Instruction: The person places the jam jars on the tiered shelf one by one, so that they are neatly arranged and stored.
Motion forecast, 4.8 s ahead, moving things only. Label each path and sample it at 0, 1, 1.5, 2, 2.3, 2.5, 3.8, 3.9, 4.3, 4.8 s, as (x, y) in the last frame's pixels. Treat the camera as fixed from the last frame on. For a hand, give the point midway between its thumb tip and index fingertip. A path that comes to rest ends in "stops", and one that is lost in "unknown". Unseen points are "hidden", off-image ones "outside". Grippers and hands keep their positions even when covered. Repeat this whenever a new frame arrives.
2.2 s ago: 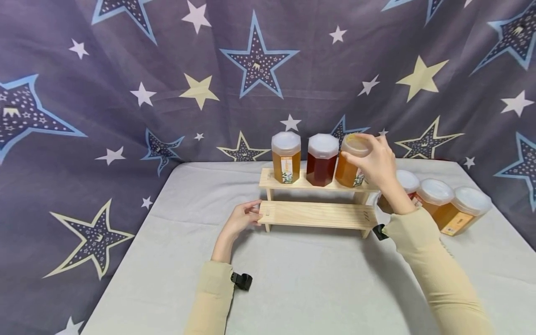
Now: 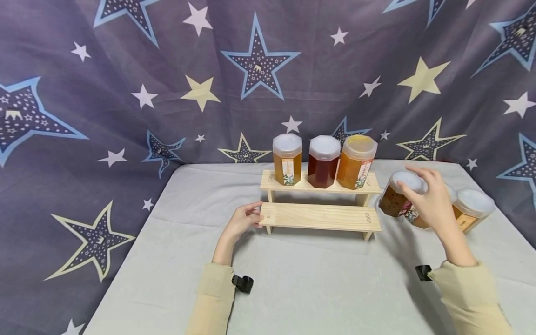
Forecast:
right hand: (396, 175) (430, 193) (446, 197) (460, 198) (463, 199) (464, 199) (461, 203) (460, 203) (460, 207) (461, 210)

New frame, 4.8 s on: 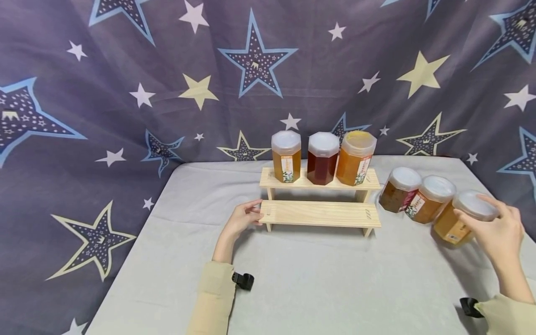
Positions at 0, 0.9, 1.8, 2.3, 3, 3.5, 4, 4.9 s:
golden jam jar with orange label: (465, 219) (435, 213) (398, 203) (375, 197) (345, 195) (324, 195) (306, 196) (285, 196)
right hand: (461, 205) (432, 200) (392, 190) (370, 185) (338, 185) (316, 184) (297, 184) (275, 186)

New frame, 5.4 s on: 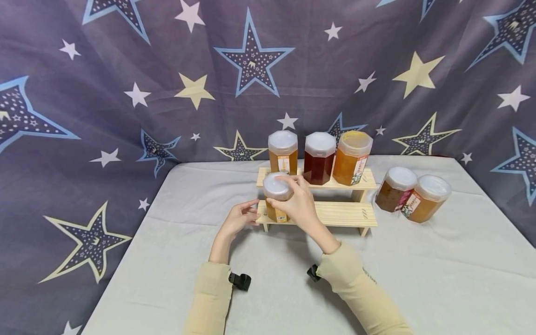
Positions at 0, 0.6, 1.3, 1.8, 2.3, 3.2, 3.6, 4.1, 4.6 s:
right hand: (267, 189) (271, 190) (293, 189) (317, 188) (345, 187) (395, 183) (410, 181) (419, 182) (424, 184)

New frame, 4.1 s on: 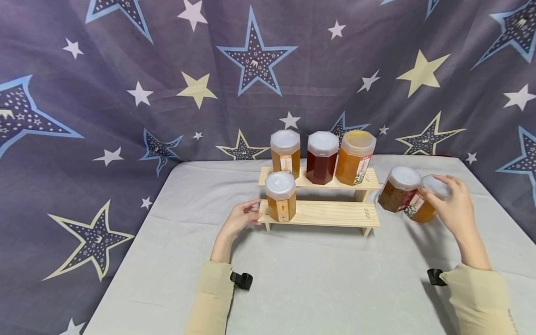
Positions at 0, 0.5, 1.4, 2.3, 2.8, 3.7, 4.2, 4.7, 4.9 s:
amber jam jar with white floral label: (430, 199) (430, 199) (429, 199) (429, 206) (427, 205) (404, 203) (382, 202) (363, 200) (357, 199)
right hand: (423, 182) (428, 184) (425, 187) (425, 191) (423, 192) (399, 191) (376, 189) (357, 189) (351, 188)

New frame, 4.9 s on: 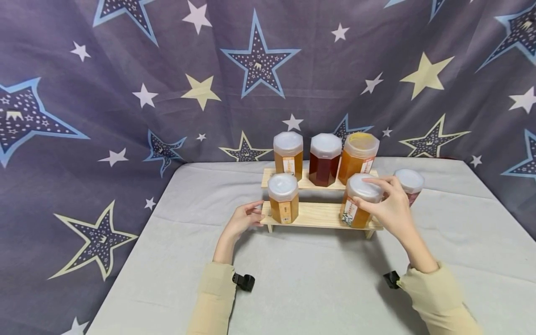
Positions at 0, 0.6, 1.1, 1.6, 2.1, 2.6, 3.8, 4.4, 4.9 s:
amber jam jar with white floral label: (360, 201) (343, 200) (333, 199) (327, 199) stops
right hand: (354, 190) (336, 189) (324, 188) (318, 188) (315, 191) (321, 193) (361, 187) (382, 183) (395, 182)

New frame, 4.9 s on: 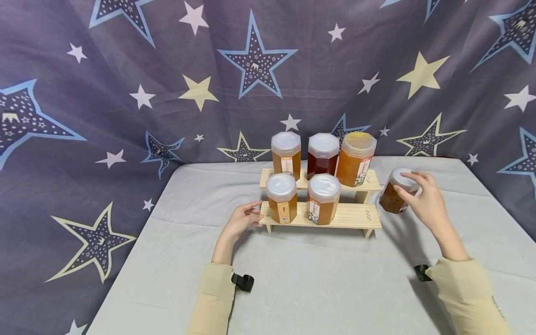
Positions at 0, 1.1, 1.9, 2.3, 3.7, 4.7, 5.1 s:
dark brown jam jar with red label: (399, 191) (399, 191) (400, 191) (400, 192) (398, 197) (367, 199) (362, 200)
right hand: (392, 181) (394, 180) (394, 180) (395, 181) (395, 188) (362, 190) (356, 191)

